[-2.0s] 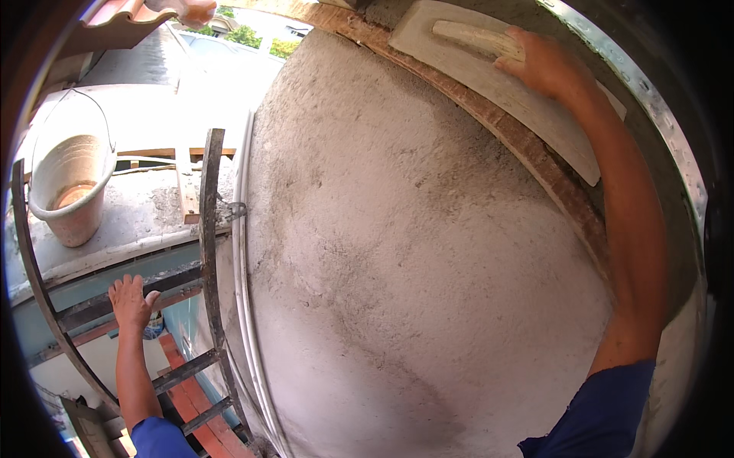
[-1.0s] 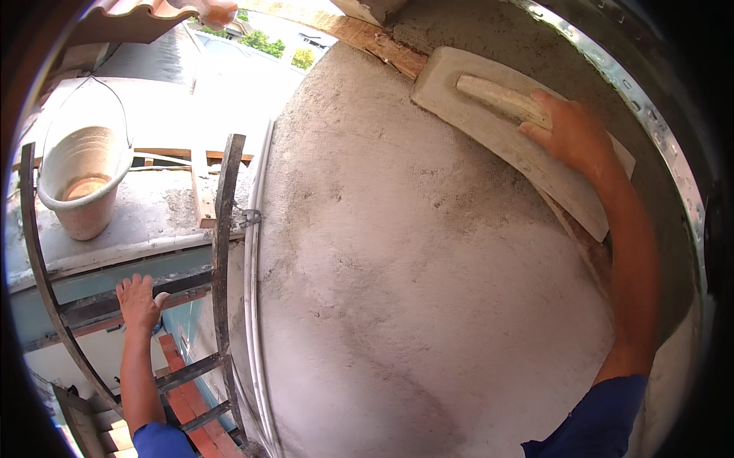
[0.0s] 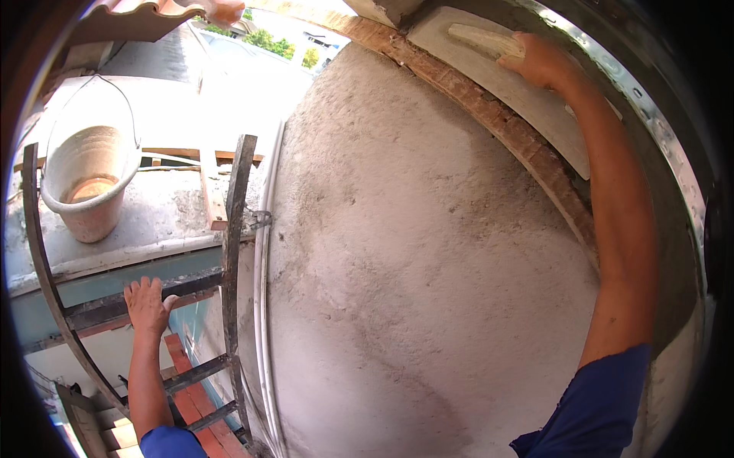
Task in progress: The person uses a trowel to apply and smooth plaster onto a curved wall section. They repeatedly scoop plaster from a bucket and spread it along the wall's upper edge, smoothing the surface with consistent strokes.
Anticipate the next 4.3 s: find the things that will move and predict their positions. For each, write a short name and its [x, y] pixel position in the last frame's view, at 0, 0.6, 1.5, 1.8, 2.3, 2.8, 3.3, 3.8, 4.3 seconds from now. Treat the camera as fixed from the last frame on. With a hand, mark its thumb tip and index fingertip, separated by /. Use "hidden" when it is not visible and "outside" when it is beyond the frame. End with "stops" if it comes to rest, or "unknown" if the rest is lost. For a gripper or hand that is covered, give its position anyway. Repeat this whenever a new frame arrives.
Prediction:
plastering float trowel with wooden handle: [525, 71] [527, 56] [522, 52] [531, 48] [572, 80] [594, 106] [551, 62] [519, 65] [498, 84]
right hand: [502, 68]/[514, 49] [511, 52]/[525, 31] [510, 47]/[524, 21] [513, 41]/[530, 20] [555, 71]/[578, 53] [590, 101]/[607, 82] [532, 47]/[551, 27] [508, 52]/[519, 33] [488, 79]/[499, 62]

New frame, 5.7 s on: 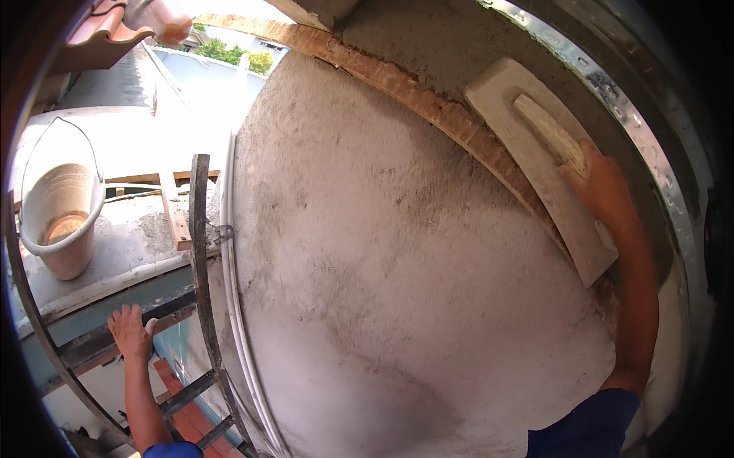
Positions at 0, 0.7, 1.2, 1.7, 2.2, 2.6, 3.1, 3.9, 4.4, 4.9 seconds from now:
plastering float trowel with wooden handle: [559, 160] [497, 103] [518, 110] [526, 96] [508, 76] [463, 65] [476, 43] [487, 24] [529, 70] [508, 53]
right hand: [560, 164]/[573, 136] [485, 100]/[496, 75] [511, 102]/[526, 81] [514, 85]/[531, 67] [491, 71]/[509, 51] [444, 57]/[462, 34] [459, 34]/[479, 20] [473, 19]/outside [516, 59]/[531, 39] [502, 51]/[513, 35]

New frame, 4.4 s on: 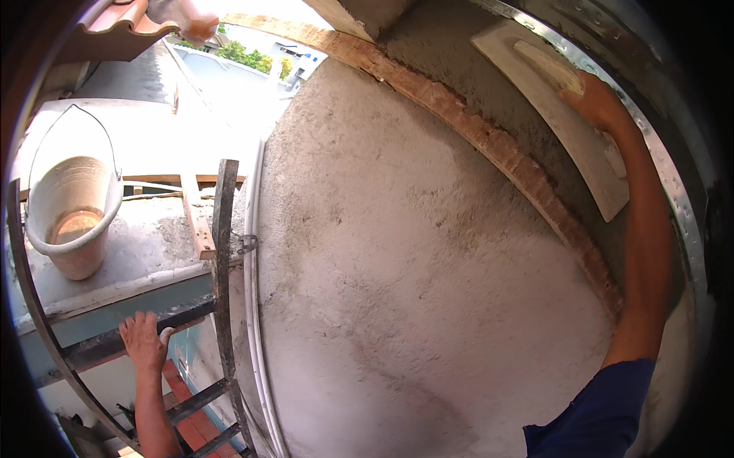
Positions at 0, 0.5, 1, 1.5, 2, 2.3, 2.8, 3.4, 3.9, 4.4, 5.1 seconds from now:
plastering float trowel with wooden handle: [565, 101] [546, 82] [646, 241] [567, 110] [513, 111] [588, 235] [537, 180] [653, 264] [537, 126] [616, 209] [613, 205]
left hand: [167, 333]/[151, 319] [165, 334]/[150, 320] [163, 333]/[147, 321] [164, 334]/[147, 320] [163, 333]/[147, 320] [165, 332]/[150, 319] [161, 328]/[146, 315] [160, 329]/[145, 315] [157, 324]/[142, 307] [163, 328]/[147, 316] [161, 329]/[146, 317]
right hand: [555, 89]/[568, 69] [542, 80]/[551, 63] [653, 253]/[667, 233] [565, 100]/[576, 84] [508, 109]/[516, 80] [600, 257]/[611, 231] [521, 178]/[536, 164] [652, 272]/[665, 253] [525, 114]/[533, 98] [617, 216]/[627, 190] [623, 211]/[635, 182]

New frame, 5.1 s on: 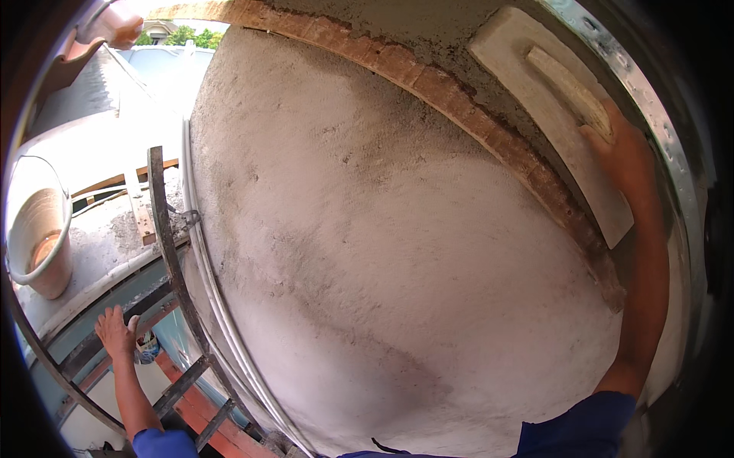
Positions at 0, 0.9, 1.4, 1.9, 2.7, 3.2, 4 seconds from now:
plastering float trowel with wooden handle: [569, 117] [549, 102] [568, 102] [554, 93] [571, 116] [507, 87] [554, 103]
right hand: [582, 123]/[595, 92] [573, 115]/[585, 83] [582, 112]/[597, 82] [566, 93]/[579, 58] [587, 126]/[602, 97] [524, 96]/[533, 63] [552, 102]/[566, 79]

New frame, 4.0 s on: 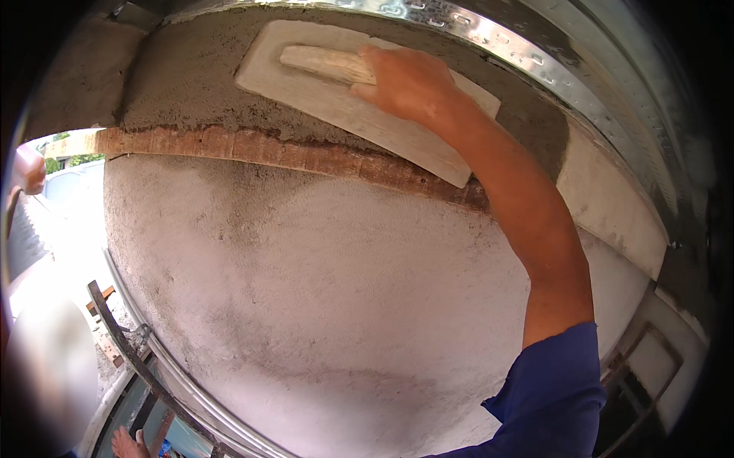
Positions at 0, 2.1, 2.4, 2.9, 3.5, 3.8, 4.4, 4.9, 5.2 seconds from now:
plastering float trowel with wooden handle: [369, 92] [571, 196] [573, 202] [555, 237] [466, 334] [443, 375] [473, 257] [516, 194] [520, 215]
left hand: [140, 437]/[121, 428] outside outside outside [488, 398]/[475, 382] [462, 400]/[441, 394] [479, 292]/[453, 279] [525, 196]/[501, 193] [528, 222]/[504, 219]
right hand: [364, 92]/[375, 61] [587, 216]/[591, 196] [586, 223]/[593, 202] [571, 258]/[579, 243] [479, 366]/[489, 339] [454, 431]/[453, 391] [538, 326]/[549, 317] [535, 329]/[538, 322] [536, 329]/[538, 322]

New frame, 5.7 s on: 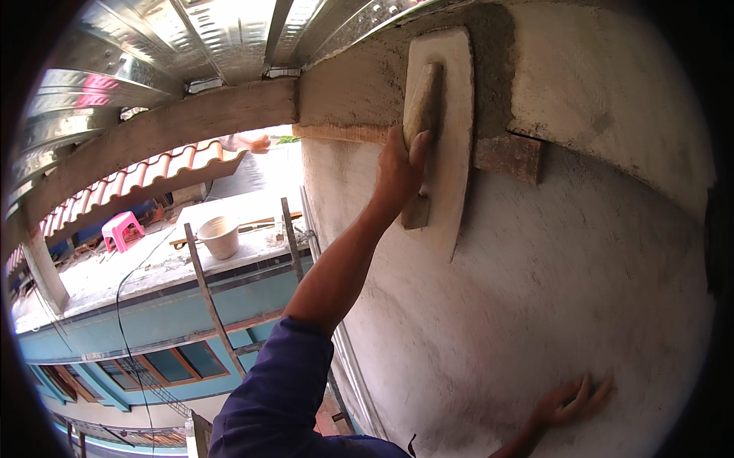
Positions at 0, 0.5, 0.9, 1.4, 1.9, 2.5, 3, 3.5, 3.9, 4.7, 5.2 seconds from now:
plastering float trowel with wooden handle: [435, 137] [373, 143] [379, 131] [376, 126] [386, 140] [389, 134] [412, 167] [433, 172] [483, 166] [454, 142] [467, 128]
left hand: [426, 135]/[411, 141] [361, 127]/[359, 142] [367, 117]/[365, 132] [362, 113]/[362, 128] [376, 124]/[372, 136] [379, 121]/[374, 131] [403, 168]/[391, 168] [421, 187]/[404, 181] [460, 188]/[442, 174] [450, 144]/[423, 146] [465, 131]/[436, 134]

